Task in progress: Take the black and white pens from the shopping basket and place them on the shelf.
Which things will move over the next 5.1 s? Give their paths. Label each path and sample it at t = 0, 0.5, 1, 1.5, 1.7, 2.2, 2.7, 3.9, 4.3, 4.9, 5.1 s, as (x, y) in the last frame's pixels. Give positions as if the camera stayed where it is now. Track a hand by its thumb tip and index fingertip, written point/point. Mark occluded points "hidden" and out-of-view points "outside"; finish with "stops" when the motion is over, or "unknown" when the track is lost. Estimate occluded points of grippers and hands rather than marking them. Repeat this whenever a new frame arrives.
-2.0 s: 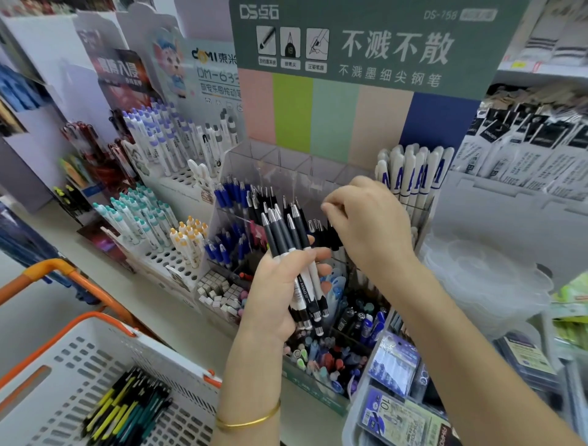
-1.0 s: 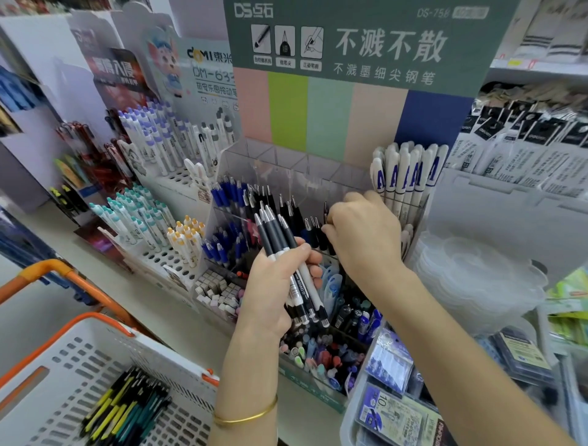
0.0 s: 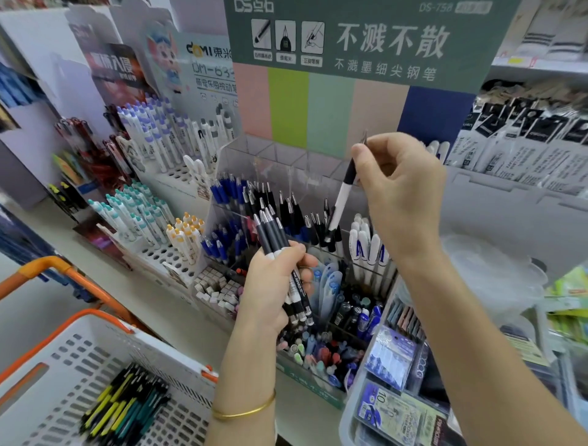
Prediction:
bunch of black and white pens: (283, 265) (295, 268) (301, 265) (288, 266) (292, 267) (295, 261) (301, 264) (302, 266) (291, 265) (297, 261) (301, 260)
black and white pen: hidden hidden (316, 265) (342, 208) (336, 224) hidden hidden hidden hidden hidden hidden
black and white pen: hidden hidden hidden hidden hidden hidden hidden (314, 255) (348, 196) hidden hidden
left hand: (303, 248)/(303, 250) (316, 252)/(326, 261) (328, 252)/(333, 260) (310, 248)/(312, 266) (315, 239)/(308, 262) (313, 244)/(311, 252) (329, 243)/(331, 253) (329, 245)/(335, 247) (309, 242)/(308, 244) (307, 234)/(323, 238) (316, 235)/(333, 240)
right hand: (358, 145)/(353, 151) (323, 214)/(334, 209) (307, 213)/(310, 226) (356, 160)/(353, 169) (341, 174)/(342, 180) (328, 205)/(339, 203) (307, 204)/(325, 226) (305, 206)/(316, 222) (353, 154)/(356, 163) (328, 210)/(343, 206) (318, 193)/(327, 211)

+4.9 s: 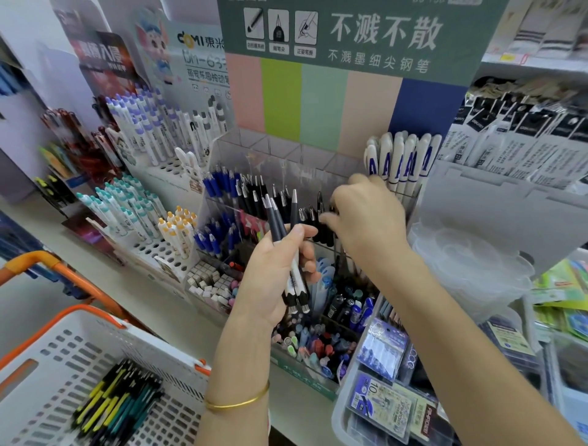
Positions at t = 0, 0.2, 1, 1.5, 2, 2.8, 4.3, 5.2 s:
black and white pen: hidden hidden hidden hidden hidden hidden (332, 207) (335, 227)
left hand: (300, 226)/(316, 230) (309, 227)/(326, 232) (299, 226)/(294, 232) (305, 233)/(301, 236) (313, 225)/(319, 230) (293, 227)/(296, 233) (294, 238)/(297, 219) (297, 238)/(299, 219)
right hand: (321, 202)/(336, 198) (311, 185)/(320, 203) (324, 197)/(337, 196) (334, 199)/(340, 202) (307, 191)/(316, 206) (331, 200)/(342, 201) (332, 165)/(341, 177) (334, 190)/(341, 192)

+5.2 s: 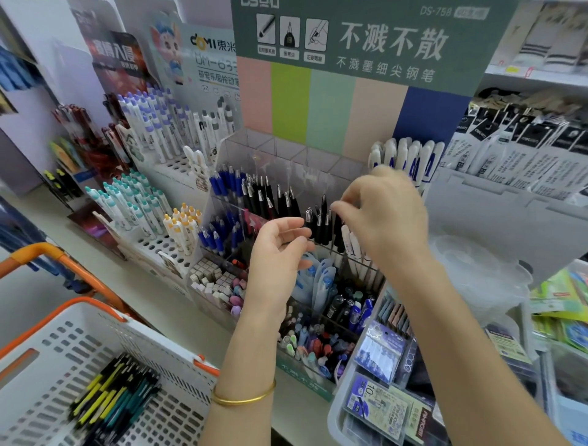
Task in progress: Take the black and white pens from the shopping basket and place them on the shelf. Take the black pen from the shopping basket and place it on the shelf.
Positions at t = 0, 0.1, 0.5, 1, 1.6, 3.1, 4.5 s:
bunch of slim black pens: hidden hidden outside outside outside outside (135, 328)
left hand: (300, 238)/(302, 219) (299, 239)/(302, 220) (253, 263)/(253, 252) outside outside outside (173, 321)/(133, 308)
right hand: (337, 193)/(344, 195) (345, 186)/(349, 189) (245, 250)/(245, 250) (130, 411)/(131, 412) (155, 423)/(162, 430) (157, 427)/(159, 431) (148, 321)/(120, 320)

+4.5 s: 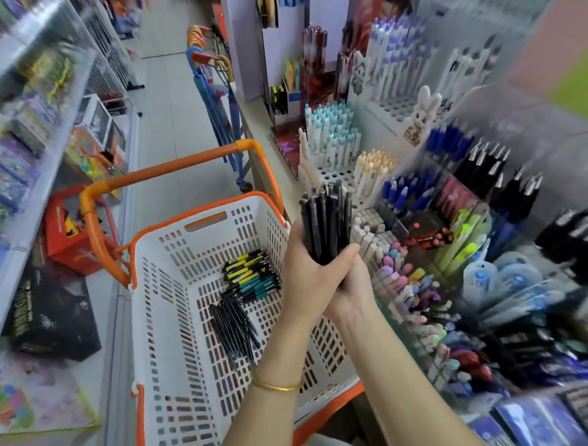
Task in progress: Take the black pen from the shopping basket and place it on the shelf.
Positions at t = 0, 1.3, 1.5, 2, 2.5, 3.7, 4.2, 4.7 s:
bunch of slim black pens: (326, 235) (325, 274) (325, 270) (323, 267) (312, 255) (338, 266) (337, 264) (323, 264)
slim black pen: hidden (340, 259) (348, 246) (391, 217) (330, 249) hidden hidden hidden
slim black pen: hidden hidden hidden hidden hidden (343, 248) (351, 254) (357, 233)
left hand: (351, 247)/(331, 218) (359, 277)/(361, 253) (357, 274)/(365, 250) (346, 265)/(358, 256) (336, 247)/(345, 242) (369, 257)/(369, 246) (349, 245)/(367, 243) (337, 245)/(342, 251)
right hand: (330, 235)/(314, 222) (344, 221)/(336, 227) (354, 214)/(347, 220) (428, 184)/(440, 159) (347, 266)/(345, 262) (344, 215)/(349, 204) (355, 216)/(364, 201) (386, 213)/(392, 201)

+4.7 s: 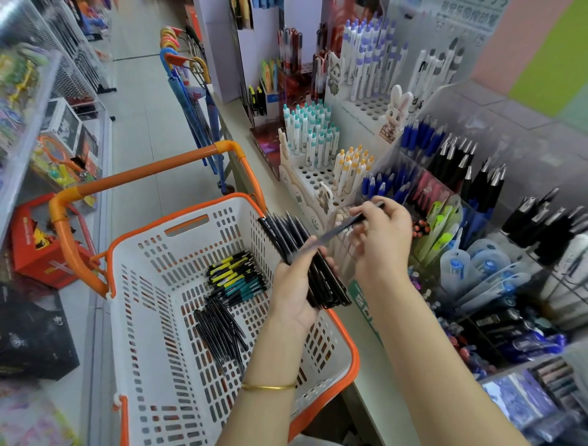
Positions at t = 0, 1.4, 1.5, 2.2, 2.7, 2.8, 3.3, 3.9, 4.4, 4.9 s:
bunch of slim black pens: (306, 260) (308, 257) (313, 258) (329, 267) (313, 263) (306, 258) (298, 259) (328, 268) (326, 270) (299, 250)
slim black pen: hidden hidden hidden (316, 253) (319, 192) (325, 222) hidden hidden hidden hidden
slim black pen: hidden hidden hidden hidden hidden hidden hidden (322, 258) (348, 165) (325, 238)
left hand: (320, 241)/(324, 247) (330, 246)/(319, 236) (335, 247)/(330, 234) (345, 273)/(337, 258) (337, 256)/(330, 251) (327, 245)/(324, 242) (319, 245)/(311, 243) (351, 269)/(341, 259) (349, 266)/(341, 258) (314, 235)/(309, 228)
right hand: (365, 208)/(370, 197) (332, 223)/(321, 206) (302, 209)/(300, 192) (298, 223)/(307, 210) (350, 209)/(357, 205) (342, 234)/(345, 231) (329, 256)/(317, 253) (309, 210)/(303, 211) (397, 141)/(394, 139) (354, 246)/(341, 233)

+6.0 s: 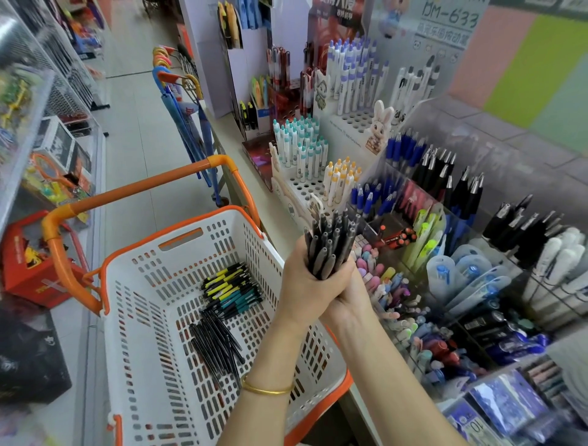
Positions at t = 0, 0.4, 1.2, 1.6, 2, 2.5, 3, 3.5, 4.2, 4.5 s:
bunch of slim black pens: (329, 250) (329, 226) (444, 182) (518, 154) (535, 150) (510, 146) (530, 150) (540, 158) (532, 147) (556, 145)
slim black pen: hidden hidden (553, 149) outside outside outside outside outside outside hidden
left hand: (346, 266)/(338, 247) (358, 228)/(350, 220) (479, 190)/(475, 185) (562, 159)/(551, 157) (574, 156)/(572, 153) (553, 150)/(545, 141) (577, 152)/(576, 140) outside (574, 144)/(577, 139) outside
right hand: (320, 247)/(322, 245) (354, 239)/(337, 236) (566, 116)/(570, 118) outside outside outside outside outside outside outside

